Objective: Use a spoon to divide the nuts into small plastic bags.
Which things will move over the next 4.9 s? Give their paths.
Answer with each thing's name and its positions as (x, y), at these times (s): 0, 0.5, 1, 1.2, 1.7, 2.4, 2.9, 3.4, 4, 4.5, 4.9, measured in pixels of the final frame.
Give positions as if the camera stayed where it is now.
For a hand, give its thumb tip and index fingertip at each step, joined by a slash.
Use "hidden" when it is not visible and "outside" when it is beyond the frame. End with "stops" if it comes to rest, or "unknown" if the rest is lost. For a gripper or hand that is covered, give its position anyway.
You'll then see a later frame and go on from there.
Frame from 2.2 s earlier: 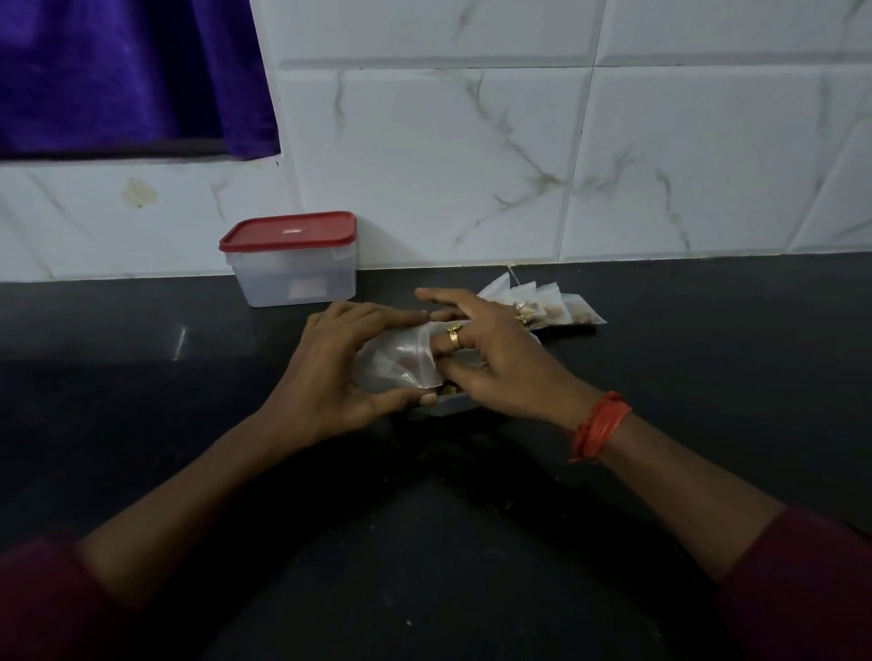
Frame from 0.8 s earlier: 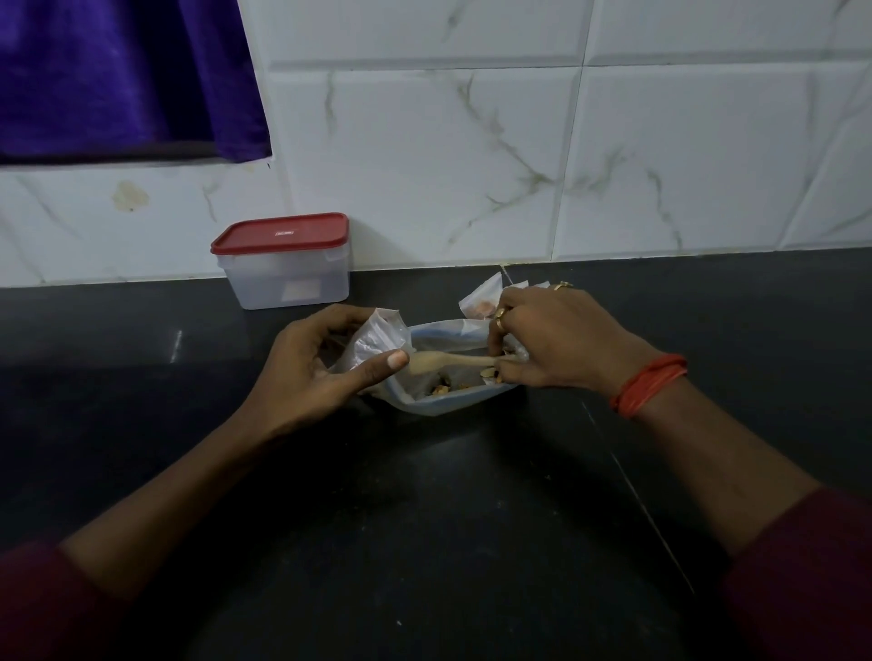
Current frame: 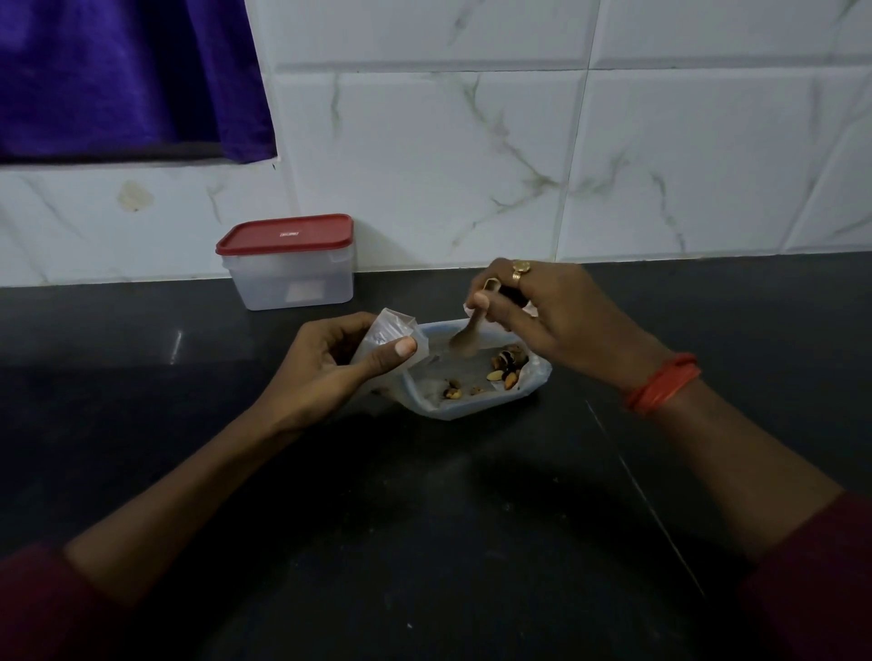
small clear zip bag: (386, 346) (395, 372) (370, 364) (373, 367) (371, 365) (373, 365) (376, 366) (376, 362) stops
small wooden spoon: (474, 322) hidden hidden hidden (489, 331) (496, 329) (503, 319) (502, 318) (501, 326) (506, 331) (489, 346)
shallow blue nut container with plastic liner: (466, 369) (469, 369) (455, 354) stops
left hand: (402, 347)/(412, 329) (416, 370)/(426, 356) (399, 352)/(404, 346) (403, 358)/(406, 348) (402, 356)/(405, 343) (402, 358)/(405, 345) (402, 360)/(404, 343) (395, 371)/(400, 333) (393, 373)/(397, 344) (397, 378)/(398, 340) (396, 373)/(388, 336)
right hand: (478, 293)/(474, 301) (481, 326)/(480, 326) (486, 328)/(466, 317) (492, 330)/(475, 328) (490, 322)/(486, 317) (491, 317)/(484, 316) (501, 297)/(509, 314) (506, 290)/(517, 316) (501, 302)/(501, 316) (528, 297)/(516, 315) (524, 330)/(505, 328)

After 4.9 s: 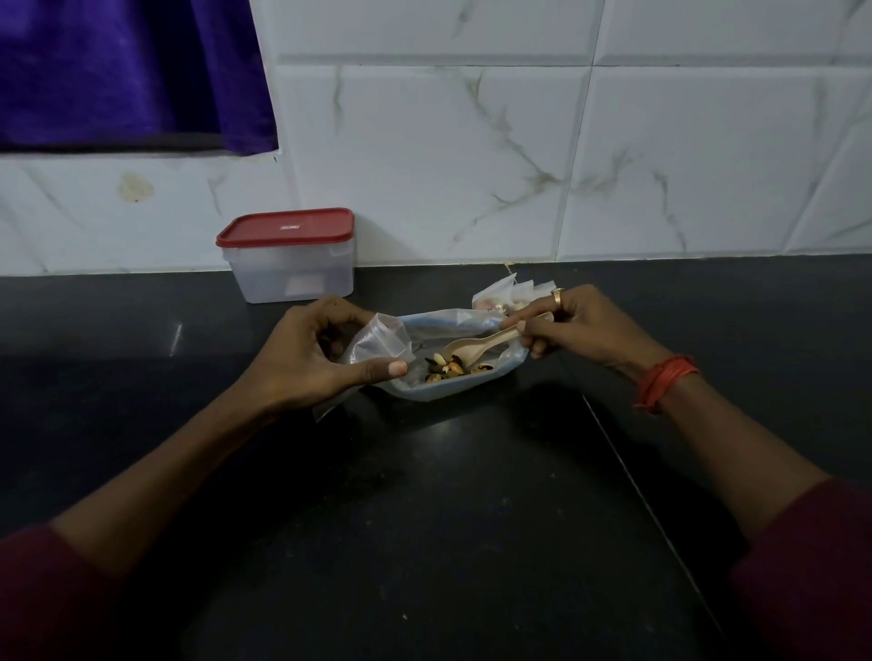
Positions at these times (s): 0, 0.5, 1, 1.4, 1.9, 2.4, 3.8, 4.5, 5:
small clear zip bag: (372, 353) (379, 360) (380, 364) (379, 366) (376, 361) (378, 366) stops
small wooden spoon: (489, 342) (491, 350) (485, 342) (464, 318) (418, 315) (478, 324) (481, 331) (455, 302) (508, 337)
left hand: (395, 367)/(387, 330) (393, 387)/(389, 329) (406, 374)/(393, 335) (407, 376)/(395, 340) (400, 363)/(388, 323) (400, 371)/(396, 338) (406, 378)/(404, 323) (405, 375)/(402, 319) (401, 381)/(402, 324)
right hand: (524, 327)/(505, 324) (524, 321)/(504, 328) (526, 317)/(514, 334) (514, 296)/(492, 304) (465, 317)/(448, 301) (509, 308)/(487, 305) (522, 310)/(503, 316) (494, 290)/(479, 281) (517, 297)/(514, 310)

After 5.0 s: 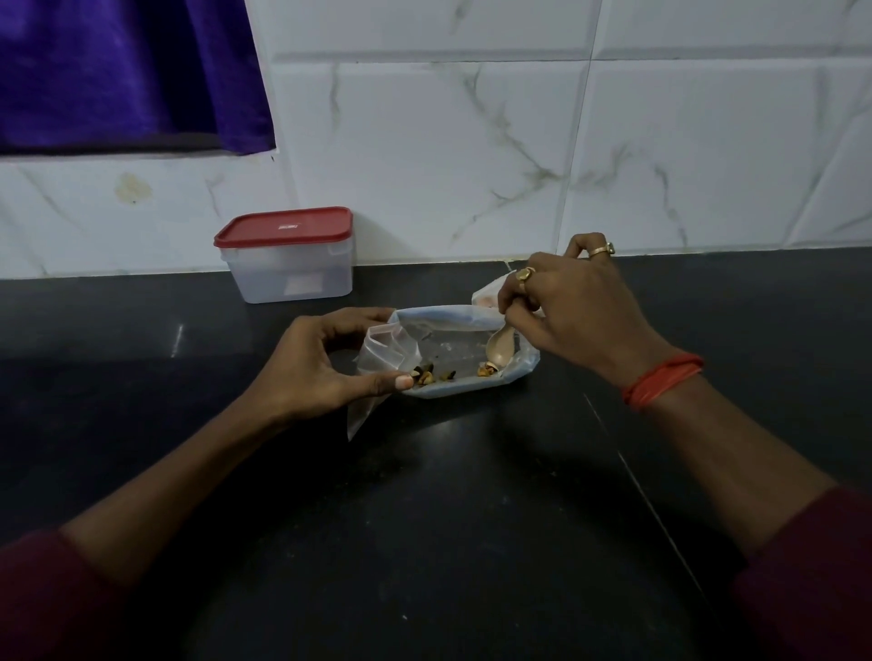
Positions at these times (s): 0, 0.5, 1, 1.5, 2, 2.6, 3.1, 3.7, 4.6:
small wooden spoon: (507, 334) (493, 346) (463, 360) (462, 360) (471, 325) (436, 334) (460, 287) (440, 349) (448, 345)
left hand: (399, 380)/(400, 322) (403, 378)/(399, 318) (397, 374)/(398, 319) (398, 376)/(397, 318) (400, 379)/(398, 325) (403, 377)/(399, 325) (389, 374)/(392, 319) (382, 362)/(388, 323) (387, 367)/(394, 321)
right hand: (515, 294)/(513, 307) (511, 310)/(497, 325) (490, 346)/(470, 343) (494, 341)/(478, 345) (517, 308)/(493, 311) (457, 330)/(442, 318) (506, 278)/(487, 273) (472, 332)/(445, 337) (477, 318)/(455, 326)

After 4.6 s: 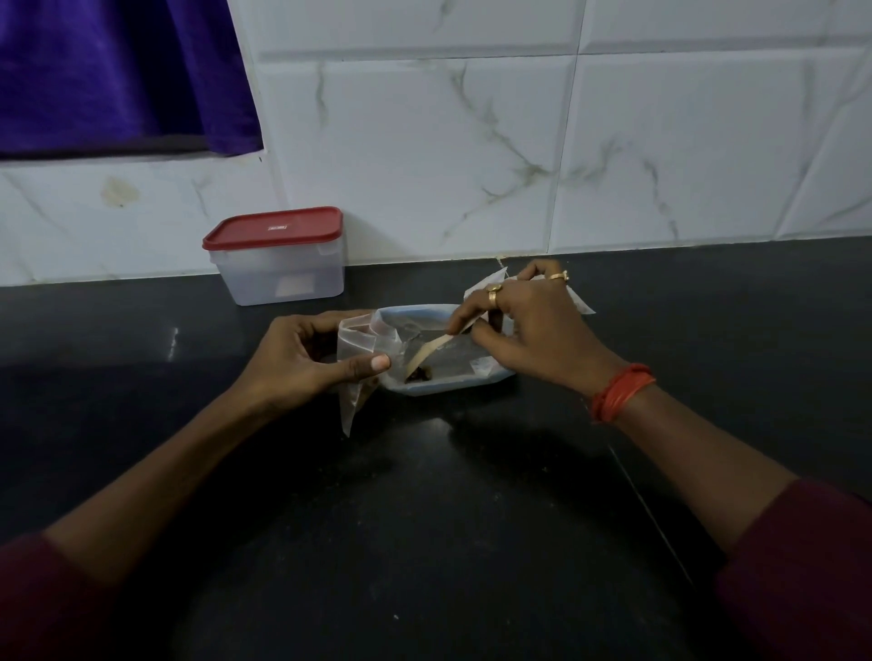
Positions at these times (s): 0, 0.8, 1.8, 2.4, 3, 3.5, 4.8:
small wooden spoon: (439, 343) (450, 336) (477, 340) (441, 336) (468, 343) (454, 351) (450, 346)
right hand: (467, 316)/(446, 324) (476, 300)/(460, 312) (502, 292)/(485, 309) (473, 308)/(450, 315) (501, 294)/(478, 318) (485, 306)/(464, 327) (497, 323)/(460, 329)

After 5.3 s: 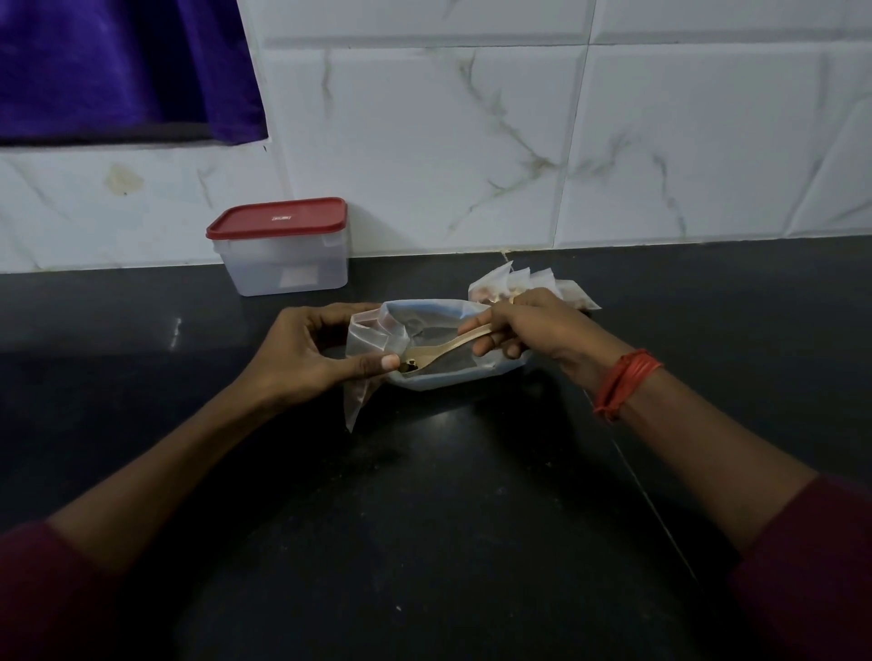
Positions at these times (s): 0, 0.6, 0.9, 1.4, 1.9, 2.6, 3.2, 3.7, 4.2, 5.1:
small wooden spoon: (447, 348) (436, 300) (419, 309) (502, 297) (490, 314) (489, 319) (508, 319) (507, 323) (493, 331) (460, 345)
left hand: (386, 363)/(386, 310) (389, 361)/(389, 312) (387, 362)/(387, 310) (389, 365)/(390, 313) (391, 368)/(392, 318) (395, 371)/(398, 326) (395, 374)/(400, 328) (392, 367)/(395, 326) stops
right hand: (490, 318)/(462, 336) (493, 276)/(460, 282) (475, 298)/(444, 295) (527, 258)/(518, 269) (513, 293)/(495, 296) (505, 342)/(508, 330) (513, 309)/(529, 313) (533, 314)/(536, 321) (523, 320)/(525, 324) (485, 322)/(489, 340)

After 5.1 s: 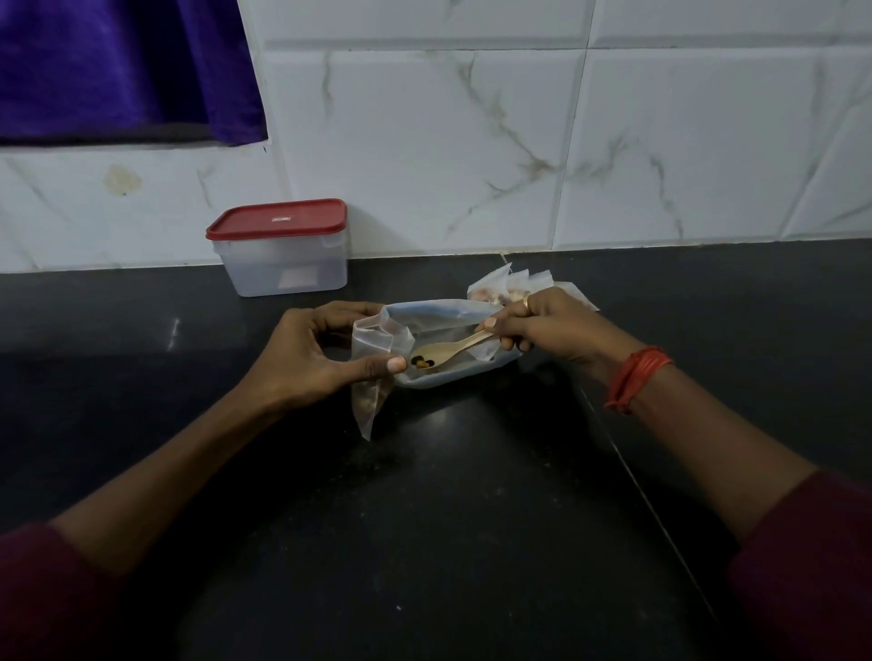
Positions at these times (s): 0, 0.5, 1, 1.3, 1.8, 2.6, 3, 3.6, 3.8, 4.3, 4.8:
small clear zip bag: (377, 364) (379, 367) (379, 365) (377, 364) (378, 365) (384, 364) (391, 373) (420, 372) (420, 359) (420, 365) (419, 377)
small wooden spoon: (459, 346) (432, 304) (437, 299) (436, 292) (450, 293) (446, 348) (440, 354) hidden hidden hidden hidden
left hand: (390, 366)/(392, 322) (395, 365)/(396, 327) (392, 365)/(394, 324) (392, 364)/(392, 324) (391, 362)/(391, 321) (399, 363)/(397, 324) (410, 375)/(397, 337) (402, 343)/(394, 334) (394, 335)/(390, 325) (403, 335)/(403, 325) (410, 341)/(408, 335)
right hand: (485, 323)/(489, 342) (470, 287)/(459, 284) (476, 281)/(464, 280) (478, 296)/(467, 280) (490, 281)/(474, 278) (467, 331)/(463, 335) (431, 318)/(422, 305) (436, 340)/(455, 334) (443, 331)/(450, 296) (421, 337)/(421, 316) (418, 345)/(427, 339)

